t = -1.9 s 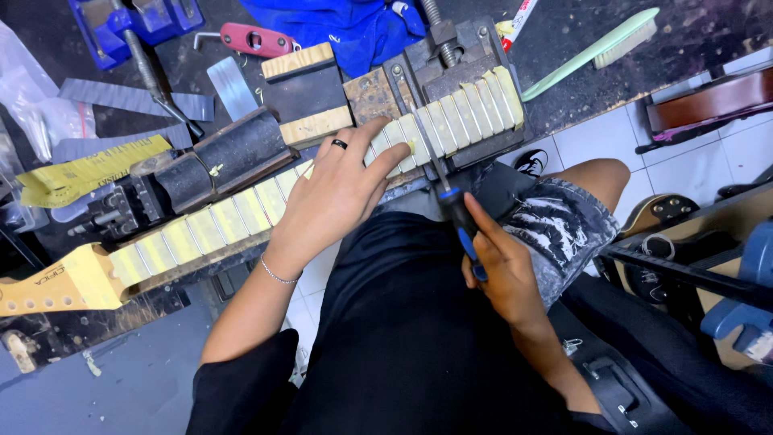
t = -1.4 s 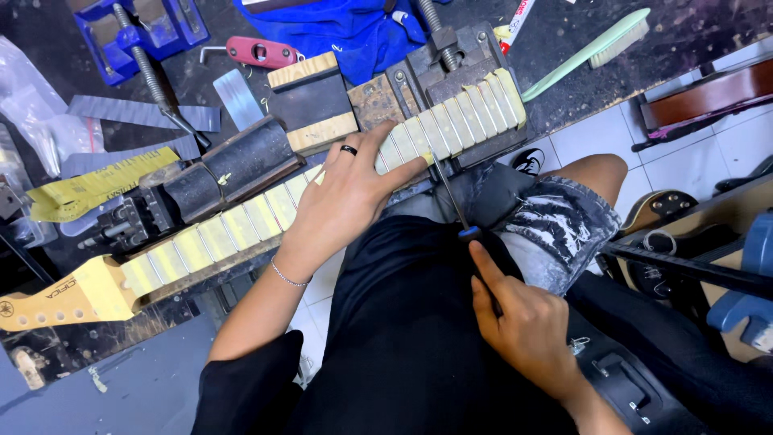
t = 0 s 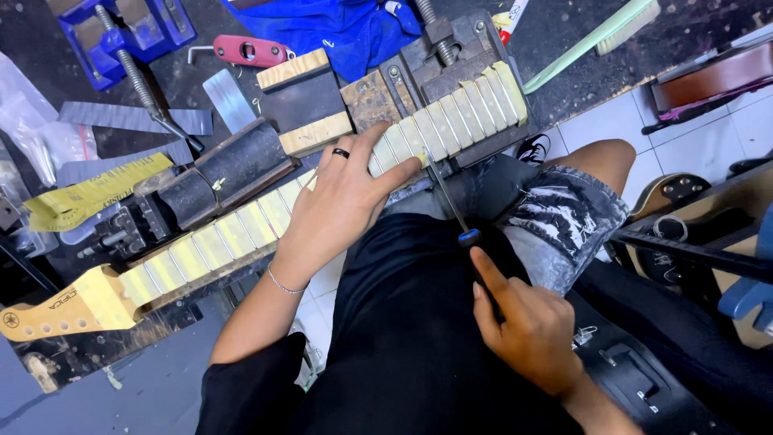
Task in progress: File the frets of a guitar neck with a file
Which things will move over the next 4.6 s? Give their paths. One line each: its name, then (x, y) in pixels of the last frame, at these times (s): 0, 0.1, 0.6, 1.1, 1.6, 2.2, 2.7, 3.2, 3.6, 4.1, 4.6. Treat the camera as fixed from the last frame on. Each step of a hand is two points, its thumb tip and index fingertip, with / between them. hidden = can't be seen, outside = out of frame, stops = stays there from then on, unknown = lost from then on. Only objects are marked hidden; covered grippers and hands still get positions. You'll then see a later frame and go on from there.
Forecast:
file with black and blue handle: (467, 236) (473, 243) (465, 230) (443, 187) (452, 212) (435, 174) (486, 207) (598, 223) (576, 172) (577, 177) (556, 170)
left hand: (386, 181)/(415, 164) (384, 180)/(416, 166) (381, 180)/(409, 160) (388, 179)/(407, 157) (386, 181)/(402, 154) (384, 180)/(400, 152) (383, 192)/(379, 127) (383, 198)/(376, 128) (381, 196)/(379, 133) (384, 194)/(381, 130) (383, 192)/(383, 127)
right hand: (481, 284)/(479, 253) (483, 291)/(478, 260) (470, 274)/(466, 238) (454, 248)/(449, 209) (456, 265)/(452, 221) (447, 235)/(443, 193) (497, 261)/(503, 206) (538, 245)/(551, 212) (555, 206)/(578, 178) (549, 211)/(568, 183) (542, 211)/(551, 186)

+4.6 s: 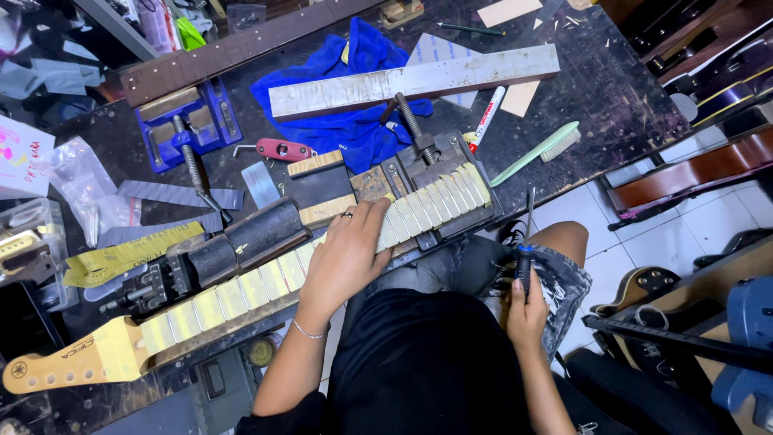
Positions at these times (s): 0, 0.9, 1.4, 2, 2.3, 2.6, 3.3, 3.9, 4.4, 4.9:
file with black and blue handle: (527, 248) (526, 250) (465, 292) (459, 317) (463, 333) (456, 327) (449, 324) (450, 337) (456, 332) (459, 299)
left hand: (385, 254)/(387, 204) (384, 252)/(384, 202) (461, 298)/(477, 255) (435, 301)/(445, 253) (389, 270)/(394, 232) (437, 307)/(443, 269) (399, 297)/(395, 233) (417, 307)/(425, 273) (362, 261)/(351, 232) (397, 250)/(386, 215)
right hand: (519, 282)/(525, 261) (526, 283)/(523, 267) (482, 331)/(475, 293) (493, 353)/(462, 320) (504, 357)/(456, 354) (498, 345)/(455, 353) (494, 349)/(448, 347) (487, 374)/(447, 352) (484, 378)/(450, 355) (479, 343)/(474, 293)

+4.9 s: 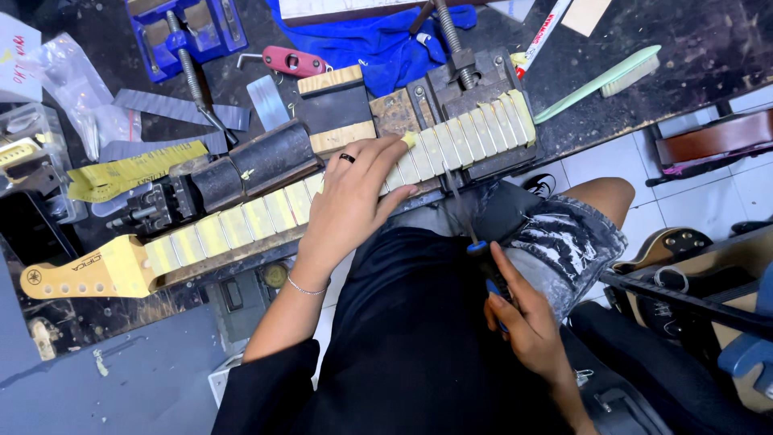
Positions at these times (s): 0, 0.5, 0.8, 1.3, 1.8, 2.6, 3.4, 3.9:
file with black and blue handle: (477, 247) (471, 239) (473, 247) (458, 224) (461, 220) (462, 236) stops
left hand: (414, 187)/(405, 145) (413, 185)/(407, 138) (399, 179)/(417, 167) (400, 184)/(425, 178) (401, 183)/(426, 177) (396, 189)/(426, 179) (399, 184)/(424, 177) (396, 191)/(425, 182)
right hand: (494, 294)/(495, 241) (491, 285)/(488, 237) (491, 296)/(486, 249) (472, 281)/(474, 234) (476, 273)/(478, 226) (470, 289)/(474, 242) (479, 279)/(477, 233) (471, 289)/(473, 247)

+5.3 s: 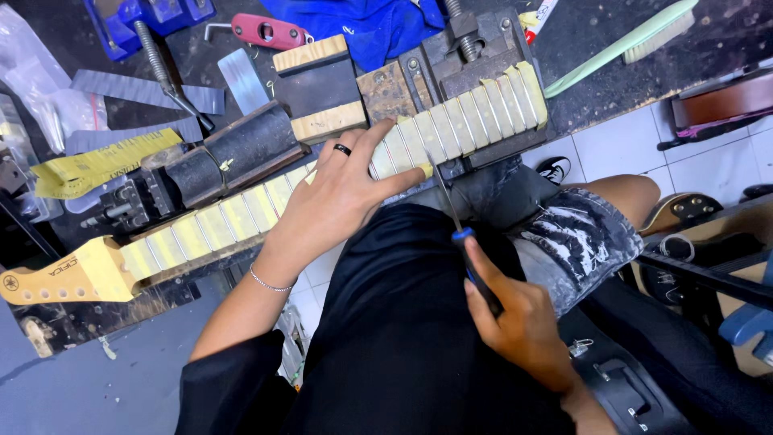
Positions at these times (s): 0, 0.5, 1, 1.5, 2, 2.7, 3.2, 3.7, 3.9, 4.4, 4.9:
file with black and blue handle: (461, 233) (449, 205) (456, 226) (445, 185) (456, 209) (457, 201) (462, 205) (453, 214) (455, 223) (453, 224) (440, 183)
left hand: (385, 184)/(416, 174) (387, 180)/(415, 172) (384, 180)/(419, 172) (389, 173)/(410, 155) (378, 179)/(407, 141) (381, 183)/(406, 140) (380, 182)/(403, 135) (383, 186)/(398, 139) (379, 183)/(403, 145) stops
right hand: (467, 287)/(470, 242) (466, 269)/(464, 217) (468, 281)/(472, 231) (459, 248)/(462, 197) (470, 265)/(471, 208) (485, 252)/(475, 201) (490, 249)/(478, 195) (461, 272)/(459, 231) (459, 281)/(457, 238) (455, 272)/(452, 229) (449, 245)/(446, 204)

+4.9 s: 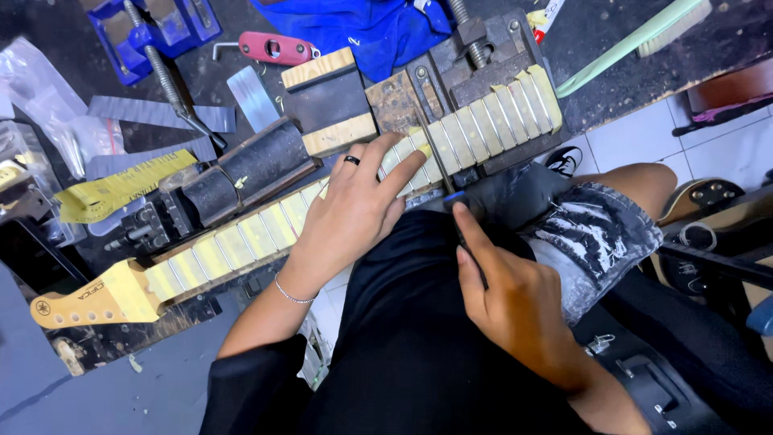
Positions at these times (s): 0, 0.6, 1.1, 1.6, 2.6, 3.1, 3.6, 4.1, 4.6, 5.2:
file with black and blue handle: (454, 197) (459, 213) (470, 241) (454, 208) (474, 250) (475, 250) (460, 219) (464, 227) (482, 258) (480, 251)
left hand: (393, 199)/(418, 159) (391, 200)/(418, 162) (389, 195)/(417, 167) (394, 193)/(420, 168) (399, 190)/(422, 175) (393, 196)/(423, 177) (395, 193)/(423, 175) (398, 193)/(427, 184) stops
right hand: (466, 258)/(462, 218) (469, 276)/(466, 235) (472, 290)/(466, 248) (463, 269)/(453, 229) (480, 299)/(472, 263) (478, 297)/(473, 259) (470, 272)/(467, 235) (474, 280)/(472, 246) (489, 301)/(489, 268) (489, 300)/(490, 267)

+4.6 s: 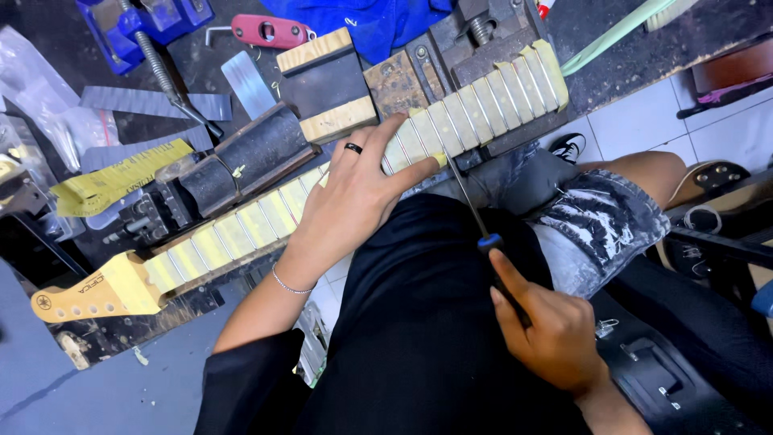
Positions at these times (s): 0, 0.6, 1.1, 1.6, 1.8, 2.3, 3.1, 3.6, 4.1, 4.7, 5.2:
file with black and blue handle: (488, 242) (486, 236) (488, 238) (494, 244) (486, 235) (493, 241) (496, 242) (488, 229) (481, 213) (471, 192) (480, 204)
left hand: (401, 177)/(432, 167) (399, 177)/(429, 171) (399, 175)/(429, 165) (407, 187)/(433, 167) (400, 180)/(435, 165) (405, 184)/(438, 166) (400, 184)/(435, 161) (406, 170)/(430, 153) (396, 177)/(430, 148) (397, 173)/(425, 147) (397, 178)/(422, 141)
right hand: (495, 286)/(495, 252) (495, 285)/(496, 251) (493, 280)/(491, 245) (521, 292)/(512, 247) (502, 285)/(501, 244) (506, 292)/(504, 247) (516, 292)/(511, 241) (503, 279)/(502, 230) (498, 273)/(496, 225) (494, 251)/(490, 198) (507, 258)/(498, 206)

